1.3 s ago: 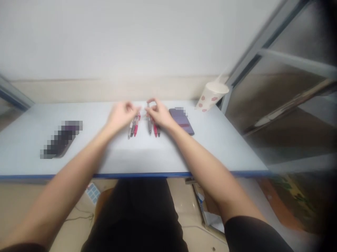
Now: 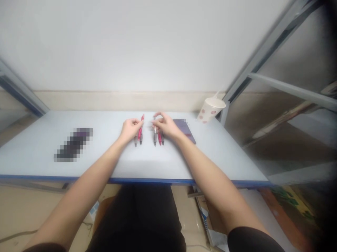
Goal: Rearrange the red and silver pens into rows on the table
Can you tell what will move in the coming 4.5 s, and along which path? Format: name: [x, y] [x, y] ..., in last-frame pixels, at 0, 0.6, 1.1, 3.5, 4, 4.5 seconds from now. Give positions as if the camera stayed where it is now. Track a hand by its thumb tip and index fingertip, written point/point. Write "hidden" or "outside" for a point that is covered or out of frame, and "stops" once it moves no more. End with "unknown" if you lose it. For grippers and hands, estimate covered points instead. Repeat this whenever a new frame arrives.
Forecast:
red pen: [141, 127] [142, 129] [139, 120] hidden hidden [149, 121]
left hand: [143, 123]/[141, 128] [144, 124]/[143, 128] [142, 120]/[138, 117] unknown
right hand: [152, 122]/[155, 118] [151, 125]/[153, 124] [141, 125]/[150, 133] unknown

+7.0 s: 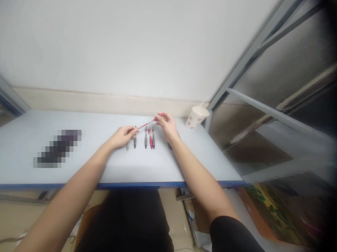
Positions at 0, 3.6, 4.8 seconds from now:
red pen: [148, 123] [135, 126] [140, 129]
left hand: [138, 130]/[137, 136] [131, 121]/[130, 121] [134, 121]/[132, 119]
right hand: [156, 115]/[158, 116] [134, 129]/[138, 132] [145, 121]/[144, 129]

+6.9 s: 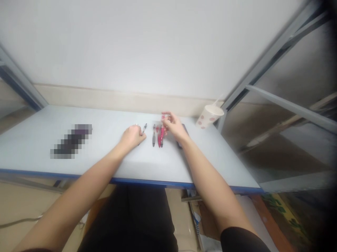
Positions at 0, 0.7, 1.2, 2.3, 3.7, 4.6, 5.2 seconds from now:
red pen: [163, 131] [162, 131] [162, 130] [162, 130] [150, 136] stops
dark gray and clear pen: [143, 132] [143, 132] [142, 127] [142, 126] [138, 126] [146, 128] [147, 130]
left hand: [142, 135]/[141, 137] [142, 134]/[140, 136] [142, 129]/[140, 133] [144, 129]/[136, 112] [139, 123]/[132, 113] [143, 125]/[140, 135] [143, 126]/[139, 136]
right hand: [161, 121]/[162, 114] [160, 120]/[163, 114] [161, 120]/[163, 114] [161, 115]/[164, 112] [148, 126]/[150, 124] [147, 128]/[153, 137] [147, 131]/[149, 132]

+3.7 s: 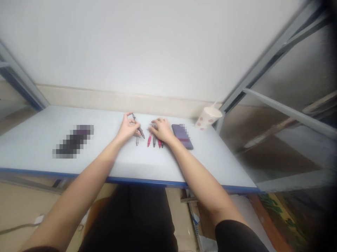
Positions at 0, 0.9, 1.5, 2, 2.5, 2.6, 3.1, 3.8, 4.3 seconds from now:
dark gray and clear pen: [138, 127] [147, 129] [148, 130] [149, 129] [149, 129] [150, 130] [151, 128] [157, 121] [157, 122]
left hand: [140, 124]/[133, 114] [144, 126]/[140, 136] [144, 127]/[140, 137] [145, 126]/[138, 137] [148, 126]/[137, 135] [149, 126]/[137, 135] [148, 126]/[140, 136] [147, 129]/[145, 132] [147, 130]/[145, 132]
right hand: [149, 127]/[150, 125] [148, 129]/[154, 137] [148, 132]/[150, 132] [148, 131]/[152, 131] [153, 131]/[158, 130] [155, 132]/[160, 132] [158, 127]/[162, 125] [165, 113]/[167, 113] [167, 112]/[168, 113]

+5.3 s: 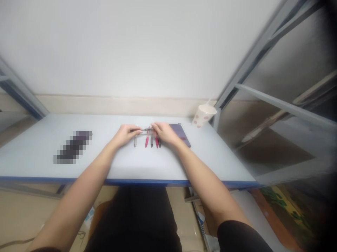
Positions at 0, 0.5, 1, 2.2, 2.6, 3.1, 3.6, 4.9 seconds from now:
dark gray and clear pen: [146, 130] [145, 131] [145, 131] [139, 128] [146, 132] [152, 135] [149, 129] [145, 132]
silver and white pen: [135, 141] [135, 141] [135, 141] [135, 141] [135, 141] [134, 136] [134, 135] [132, 134]
left hand: [142, 132]/[143, 131] [143, 132]/[144, 131] [144, 132]/[146, 135] [137, 119]/[138, 122] [137, 124]/[139, 120] [137, 136]/[136, 127] [136, 133]/[134, 121] [135, 130]/[134, 120]
right hand: [150, 125]/[153, 132] [149, 128]/[153, 133] [149, 131]/[150, 131] [140, 133]/[143, 135] [144, 133]/[145, 123] [150, 130]/[153, 122] [146, 126]/[151, 117] [143, 124]/[146, 119]

